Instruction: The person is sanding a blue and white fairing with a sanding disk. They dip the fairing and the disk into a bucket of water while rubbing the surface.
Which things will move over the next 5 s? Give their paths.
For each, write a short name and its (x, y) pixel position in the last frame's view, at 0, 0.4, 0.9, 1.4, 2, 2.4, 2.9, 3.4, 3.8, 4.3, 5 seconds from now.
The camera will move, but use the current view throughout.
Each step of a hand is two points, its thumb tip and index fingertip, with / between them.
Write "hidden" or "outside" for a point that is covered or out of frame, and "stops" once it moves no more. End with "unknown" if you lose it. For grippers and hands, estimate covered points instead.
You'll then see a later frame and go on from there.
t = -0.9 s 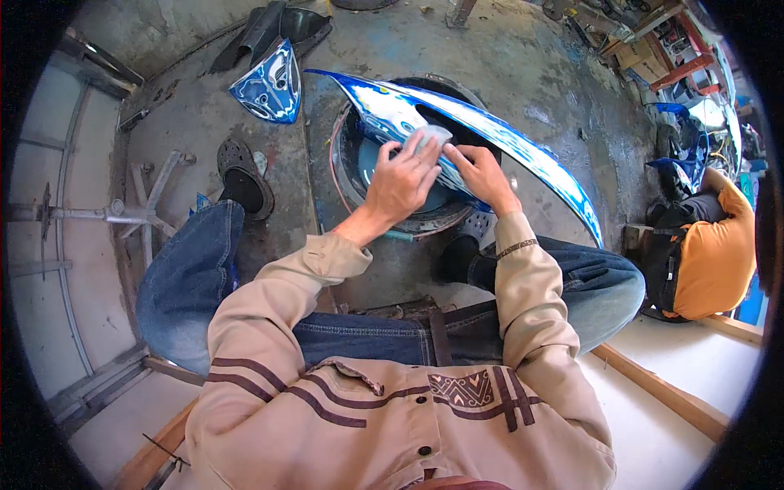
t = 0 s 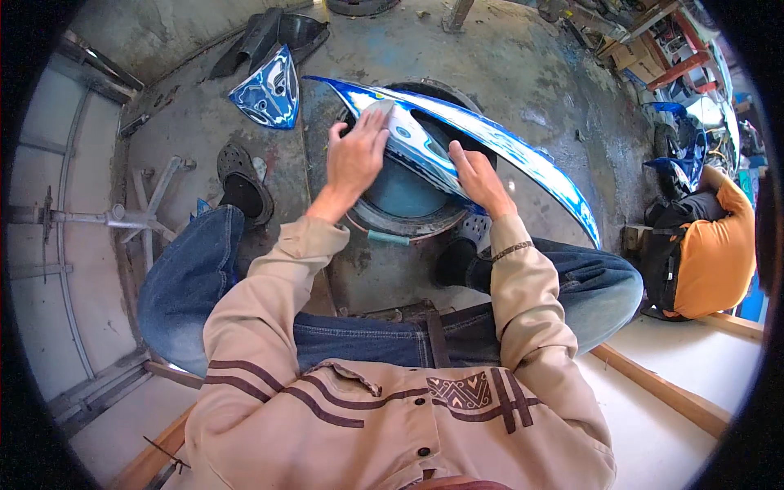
gray sanding disk: (381, 113) (396, 121) (423, 129) (436, 143) (437, 143) (428, 134) (381, 113) (410, 124) (403, 121) (432, 141) (423, 129)
left hand: (389, 138)/(393, 115) (398, 149)/(405, 128) (412, 155)/(420, 133) (421, 165)/(429, 142) (424, 166)/(434, 143) (423, 164)/(422, 144) (388, 134)/(389, 110) (407, 149)/(411, 128) (406, 149)/(404, 125) (425, 170)/(432, 147) (415, 154)/(424, 129)

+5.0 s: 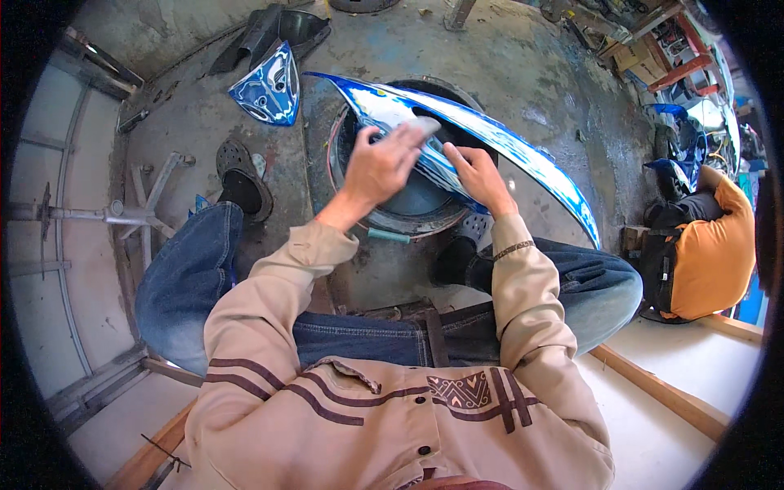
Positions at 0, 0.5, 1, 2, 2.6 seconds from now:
gray sanding disk: (424, 126) (435, 138) (416, 121) (386, 107) (412, 118)
left hand: (416, 151)/(425, 127) (430, 167)/(435, 143) (415, 153)/(416, 131) (392, 133)/(391, 114) (407, 144)/(413, 123)

